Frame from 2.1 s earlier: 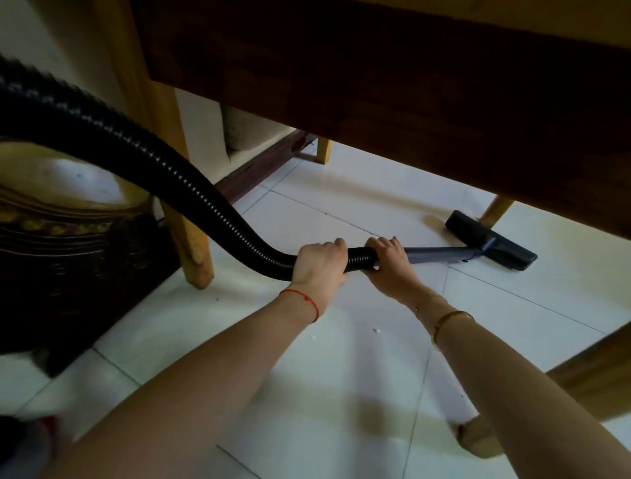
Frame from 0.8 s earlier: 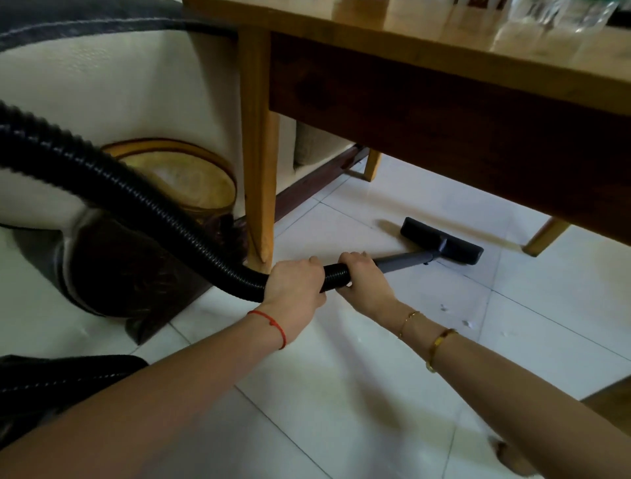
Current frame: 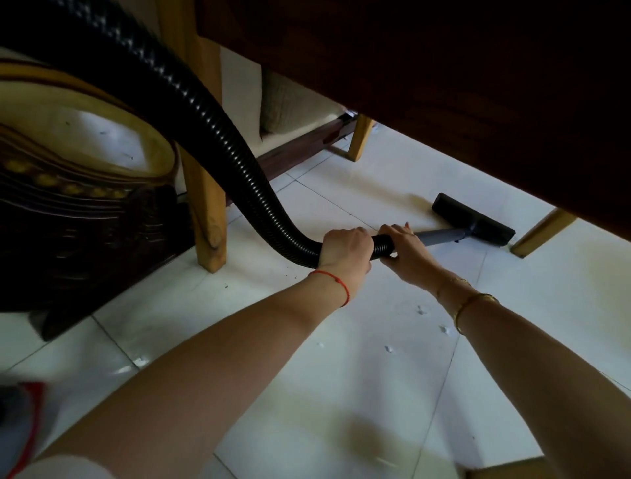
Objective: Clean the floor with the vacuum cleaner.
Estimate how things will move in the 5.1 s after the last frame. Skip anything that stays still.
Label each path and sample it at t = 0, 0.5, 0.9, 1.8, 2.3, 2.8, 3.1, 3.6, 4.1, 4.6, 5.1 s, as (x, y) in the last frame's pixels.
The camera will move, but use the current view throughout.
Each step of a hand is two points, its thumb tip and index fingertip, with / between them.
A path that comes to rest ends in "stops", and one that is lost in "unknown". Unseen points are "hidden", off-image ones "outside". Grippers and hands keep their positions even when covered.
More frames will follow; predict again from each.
black vacuum cleaner hose with wand and floor nozzle: (383, 246) (267, 246) (174, 268) (319, 219) (280, 215) (190, 254) (111, 295) (97, 302) (309, 278) (402, 289) (328, 287)
left hand: (362, 248)/(356, 234) (244, 251)/(236, 229) (130, 275)/(121, 245) (297, 224)/(290, 209) (258, 220)/(250, 204) (157, 261)/(147, 240) (52, 306)/(48, 277) (34, 314)/(26, 277) (284, 277)/(282, 255) (379, 286)/(376, 269) (303, 287)/(300, 265)
right hand: (379, 251)/(379, 244) (273, 253)/(272, 243) (179, 277)/(184, 264) (317, 230)/(312, 217) (281, 224)/(278, 213) (188, 268)/(185, 251) (124, 308)/(121, 285) (118, 314)/(119, 295) (315, 286)/(320, 271) (405, 296)/(409, 282) (336, 291)/(336, 275)

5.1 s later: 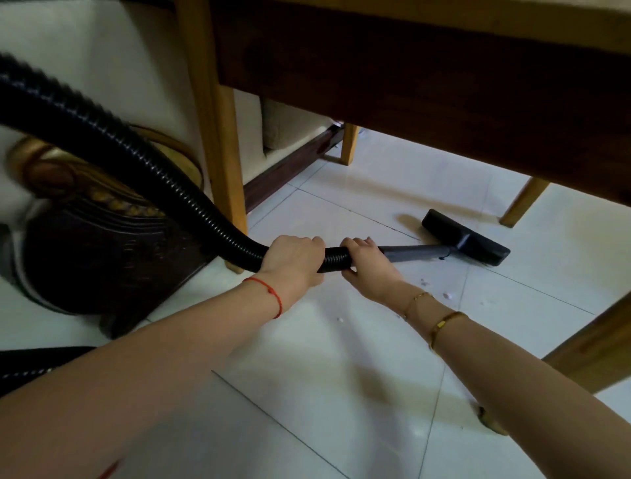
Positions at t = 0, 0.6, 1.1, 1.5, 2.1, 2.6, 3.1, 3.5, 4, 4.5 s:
black vacuum cleaner hose with wand and floor nozzle: (337, 259) (244, 277) (307, 265) (357, 232) (325, 228) (239, 252) (176, 295) (182, 294) (278, 233) (323, 214)
left hand: (318, 259)/(314, 243) (220, 278)/(214, 259) (284, 269)/(278, 255) (338, 236)/(334, 224) (308, 233)/(303, 221) (219, 259)/(210, 243) (143, 303)/(133, 282) (151, 302)/(142, 282) (258, 236)/(251, 223) (308, 217)/(300, 204)
right hand: (344, 262)/(343, 251) (254, 281)/(252, 272) (313, 269)/(309, 264) (358, 236)/(353, 227) (328, 232)/(322, 224) (244, 257)/(236, 249) (190, 300)/(180, 288) (195, 297)/(190, 288) (276, 241)/(280, 233) (320, 222)/(321, 212)

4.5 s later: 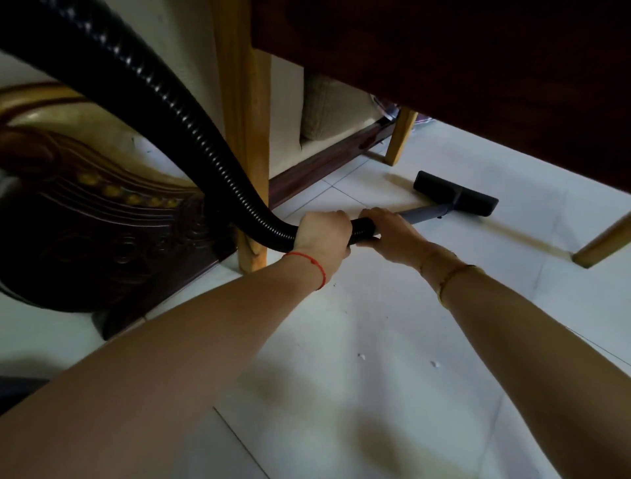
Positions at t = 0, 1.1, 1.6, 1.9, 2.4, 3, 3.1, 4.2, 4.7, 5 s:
black vacuum cleaner hose with wand and floor nozzle: (362, 230) (306, 300) (444, 309) (467, 308) (365, 310) (324, 311) (349, 306) (400, 265) (282, 281) (224, 315)
left hand: (343, 232)/(336, 215) (284, 300)/(279, 272) (413, 303)/(416, 283) (434, 300)/(437, 284) (339, 307)/(339, 284) (293, 313)/(289, 291) (320, 307)/(317, 287) (382, 272)/(372, 252) (258, 290)/(251, 265) (190, 330)/(181, 302)
right hand: (356, 238)/(358, 226) (312, 306)/(321, 294) (439, 316)/(449, 301) (460, 313)/(474, 301) (361, 315)/(376, 300) (325, 313)/(332, 291) (349, 310)/(355, 286) (406, 269)/(399, 254) (293, 286)/(286, 266) (239, 319)/(226, 288)

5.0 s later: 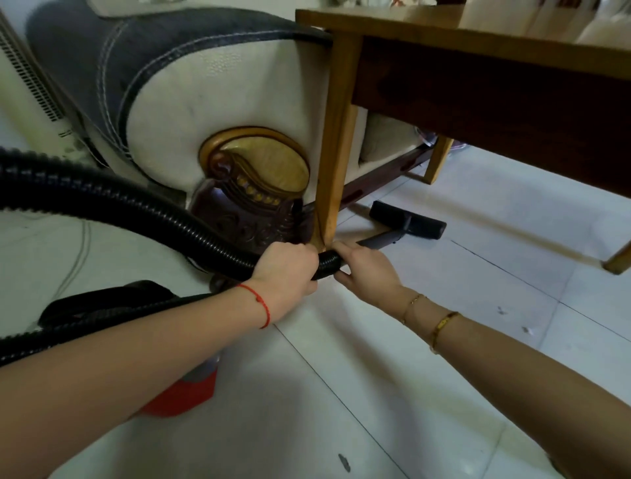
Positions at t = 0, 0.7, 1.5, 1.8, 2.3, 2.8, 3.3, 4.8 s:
black vacuum cleaner hose with wand and floor nozzle: (328, 263) (317, 250) (423, 220) (407, 227) (329, 238) (336, 243) (440, 265) (326, 260)
left hand: (314, 265)/(308, 250) (302, 251)/(295, 237) (409, 222)/(403, 212) (394, 229)/(388, 216) (318, 240)/(310, 222) (325, 244)/(320, 225) (421, 263)/(421, 246) (313, 261)/(307, 244)
right hand: (334, 269)/(326, 250) (322, 255)/(319, 241) (419, 227)/(421, 217) (405, 231)/(405, 222) (332, 247)/(335, 234) (338, 252)/(348, 241) (442, 272)/(450, 261) (328, 266)/(330, 249)

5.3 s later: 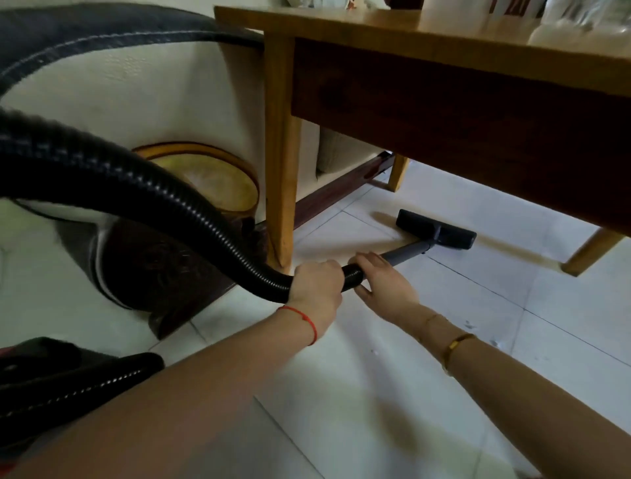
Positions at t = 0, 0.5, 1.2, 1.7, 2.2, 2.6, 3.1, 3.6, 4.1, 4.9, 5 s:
black vacuum cleaner hose with wand and floor nozzle: (352, 276) (385, 259) (298, 273) (234, 299) (237, 303) (310, 292) (398, 285) (384, 278) (309, 268) (260, 265) (243, 277)
left hand: (331, 277)/(327, 264) (367, 263)/(361, 251) (281, 278)/(274, 261) (211, 304)/(205, 284) (214, 302)/(212, 285) (290, 288)/(293, 271) (375, 280)/(377, 268) (363, 276)/(362, 261) (292, 269)/(291, 251) (223, 261)/(218, 235) (197, 271)/(198, 238)
right hand: (354, 282)/(350, 267) (384, 265)/(384, 253) (300, 279)/(300, 268) (243, 305)/(239, 288) (243, 306)/(248, 285) (319, 295)/(324, 277) (401, 290)/(408, 275) (388, 280)/(393, 267) (313, 272)/(315, 258) (254, 300)/(261, 259) (239, 315)/(249, 273)

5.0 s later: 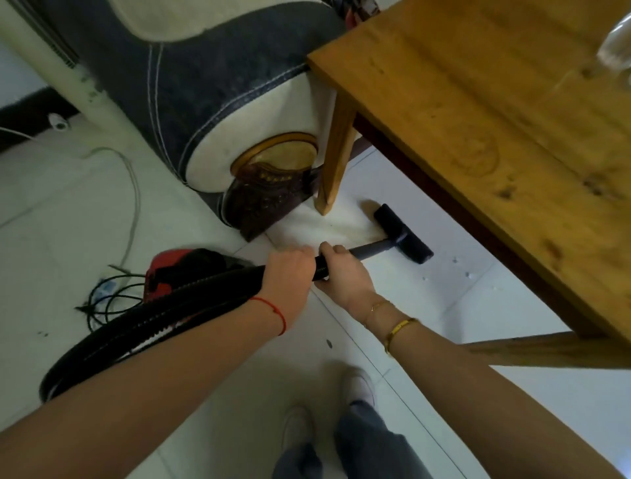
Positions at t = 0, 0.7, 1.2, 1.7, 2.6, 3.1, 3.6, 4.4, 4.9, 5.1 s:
black vacuum cleaner hose with wand and floor nozzle: (321, 267) (307, 354) (404, 321) (329, 333) (281, 391) (301, 296) (314, 305) (309, 308) outside outside
left hand: (306, 267)/(305, 252) (294, 364)/(286, 355) (392, 327)/(382, 318) (319, 343)/(305, 334) (283, 416)/(266, 420) (305, 307)/(287, 317) (326, 319)/(316, 336) (317, 327)/(303, 335) outside outside
right hand: (318, 279)/(322, 260) (304, 355)/(307, 338) (396, 329)/(397, 316) (323, 343)/(326, 330) (284, 393)/(276, 384) (303, 305)/(297, 296) (314, 305)/(304, 304) (310, 314)/(305, 310) outside/(324, 472) outside

